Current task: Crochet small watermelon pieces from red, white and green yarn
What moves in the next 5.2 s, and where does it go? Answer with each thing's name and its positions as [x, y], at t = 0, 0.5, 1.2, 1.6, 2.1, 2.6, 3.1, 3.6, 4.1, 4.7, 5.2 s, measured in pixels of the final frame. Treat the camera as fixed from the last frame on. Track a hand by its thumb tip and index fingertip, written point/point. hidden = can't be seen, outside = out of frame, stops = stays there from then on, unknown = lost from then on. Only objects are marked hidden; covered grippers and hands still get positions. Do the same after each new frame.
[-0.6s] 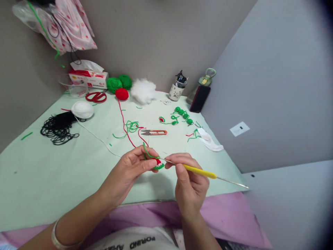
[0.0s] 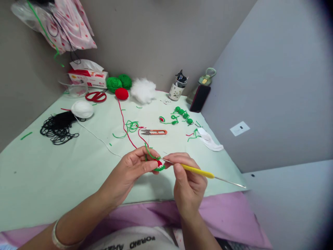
yellow-handled crochet hook: [198, 172] [191, 175] [191, 201] [190, 208] [191, 203] [188, 206] [190, 183] [174, 197] [193, 187] [197, 173] [193, 161]
small crocheted watermelon piece: [159, 165] [161, 166] [155, 159] [154, 157] [156, 157] [153, 158] [150, 155] [151, 158] [151, 160] [151, 158] [156, 162]
left hand: [162, 159]/[159, 158] [161, 163]/[159, 139] [156, 156]/[147, 131] [153, 158]/[147, 135] [148, 163]/[150, 142] [150, 159]/[149, 141] [149, 157]/[149, 139] [153, 157]/[144, 131] [157, 161]/[153, 133] [152, 160]/[155, 138] [156, 159]/[156, 140]
right hand: [176, 163]/[170, 162] [169, 165]/[161, 161] [169, 179]/[159, 172] [167, 182]/[157, 175] [168, 179]/[158, 173] [166, 176]/[154, 173] [165, 170]/[156, 168] [161, 168]/[148, 161] [167, 170]/[159, 166] [175, 166]/[168, 162] [177, 159]/[171, 161]

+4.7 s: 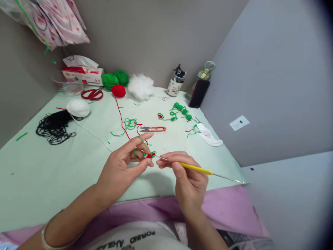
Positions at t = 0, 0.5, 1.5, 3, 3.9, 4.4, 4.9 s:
yellow-handled crochet hook: [197, 169] [192, 157] [191, 157] [179, 178] [196, 160] [191, 163] [196, 161]
small crocheted watermelon piece: [149, 156] [156, 160] [157, 160] [154, 163] [155, 164] [159, 165] [153, 166]
left hand: [151, 157]/[153, 135] [155, 156]/[155, 137] [157, 153]/[159, 139] [157, 151]/[160, 144] [157, 155]/[161, 146] [163, 157]/[163, 144] [158, 154]/[159, 147]
right hand: [174, 162]/[167, 159] [177, 155]/[170, 157] [173, 153]/[167, 153] [164, 161]/[156, 155] [176, 154]/[170, 153] [169, 158]/[162, 156] [178, 154]/[172, 154]

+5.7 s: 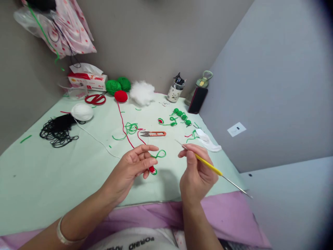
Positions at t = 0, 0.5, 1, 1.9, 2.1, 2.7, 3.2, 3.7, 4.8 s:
yellow-handled crochet hook: [208, 165] [169, 145] [166, 123] [192, 108] [161, 120] [152, 131] [142, 139] [155, 127] [167, 127]
small crocheted watermelon piece: [152, 170] [152, 167] [146, 153] [179, 129] [179, 125] [178, 119] stops
loose length of green yarn: [131, 128] [131, 128] [131, 128] [131, 128] [131, 128] [128, 126] [123, 123] [121, 121] [96, 110]
left hand: [159, 158]/[159, 150] [161, 156]/[159, 151] [158, 142]/[155, 149] [135, 125]/[137, 133] [117, 122]/[118, 117] [114, 112]/[115, 116] [105, 105]/[105, 110] [111, 108]/[113, 112] [36, 68]/[40, 68]
right hand: [190, 150]/[186, 147] [159, 153]/[160, 155] [162, 126]/[162, 135] [185, 106]/[182, 109] [155, 123]/[153, 126] [151, 130]/[148, 127] [143, 136]/[139, 136] [145, 124]/[145, 118] [157, 128]/[161, 139]

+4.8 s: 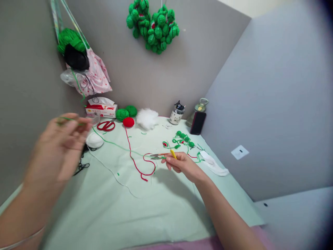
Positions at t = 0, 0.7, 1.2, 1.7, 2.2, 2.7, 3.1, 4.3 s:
yellow-handled crochet hook: [173, 154] [156, 161] [156, 161] [160, 153] [155, 159] [120, 165] stops
loose length of green yarn: [112, 142] [146, 168] [145, 171] [145, 164] [119, 142] [85, 133] stops
green yarn ball: [122, 115] [122, 115] [122, 115] [122, 115] [122, 115] [122, 115] hidden [114, 123]
large green yarn ball: [71, 40] [71, 40] [71, 40] [71, 40] [71, 40] [71, 40] [71, 40] [64, 18]
left hand: [78, 120]/[79, 118] [146, 159]/[144, 165] [148, 163]/[144, 167] [141, 153]/[139, 161] [108, 123]/[106, 131] [88, 113]/[86, 106] [62, 39]/[61, 34] [79, 36]/[47, 0]
right hand: [165, 157]/[168, 168] [149, 161]/[150, 169] [146, 166]/[148, 167] [151, 159]/[152, 162] [147, 170]/[150, 170] [126, 122]/[126, 121] unknown

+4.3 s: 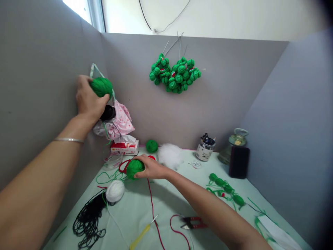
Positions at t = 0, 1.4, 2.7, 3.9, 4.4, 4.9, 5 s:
green yarn ball: [135, 169] [100, 100] [108, 102] stops
large green yarn ball: [101, 88] [158, 209] [152, 196] [141, 185] [140, 170] stops
small dark green yarn ball: [152, 146] [152, 146] hidden [145, 151] stops
left hand: [110, 98]/[91, 81] [156, 201]/[154, 193] [146, 185]/[148, 190] [144, 195]/[136, 177] outside [138, 183]/[138, 193] [144, 196]/[142, 193]
right hand: [134, 179]/[131, 161] [102, 98]/[97, 98] unknown

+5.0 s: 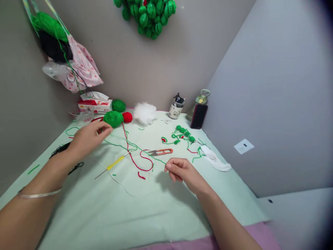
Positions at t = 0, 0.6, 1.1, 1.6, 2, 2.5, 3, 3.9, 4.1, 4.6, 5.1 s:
yellow-handled crochet hook: [116, 163] [116, 163] [116, 163] [116, 163] [116, 163] [121, 160] [139, 180] [178, 151] [177, 153] [173, 159] [178, 162]
red yarn strand: [136, 165] [136, 165] [136, 165] [136, 165] [136, 165] [138, 170] [142, 160] [139, 153] [132, 146] [147, 165] [153, 165]
left hand: [114, 129]/[113, 130] [148, 162]/[144, 172] [138, 154]/[136, 159] [103, 123]/[106, 127] [115, 141]/[112, 142] [118, 161]/[118, 158] [144, 172]/[141, 167] [141, 139]/[139, 142] [133, 135]/[130, 134] [145, 163]/[147, 165] [148, 171]/[149, 155]
right hand: [165, 163]/[165, 173] [156, 164]/[159, 172] [165, 154]/[162, 153] [158, 156]/[154, 155] [145, 165]/[142, 170] [141, 178]/[137, 181] [152, 165]/[141, 163] [164, 151]/[162, 152] [161, 155]/[159, 155] [159, 158]/[154, 164] [154, 167]/[156, 174]

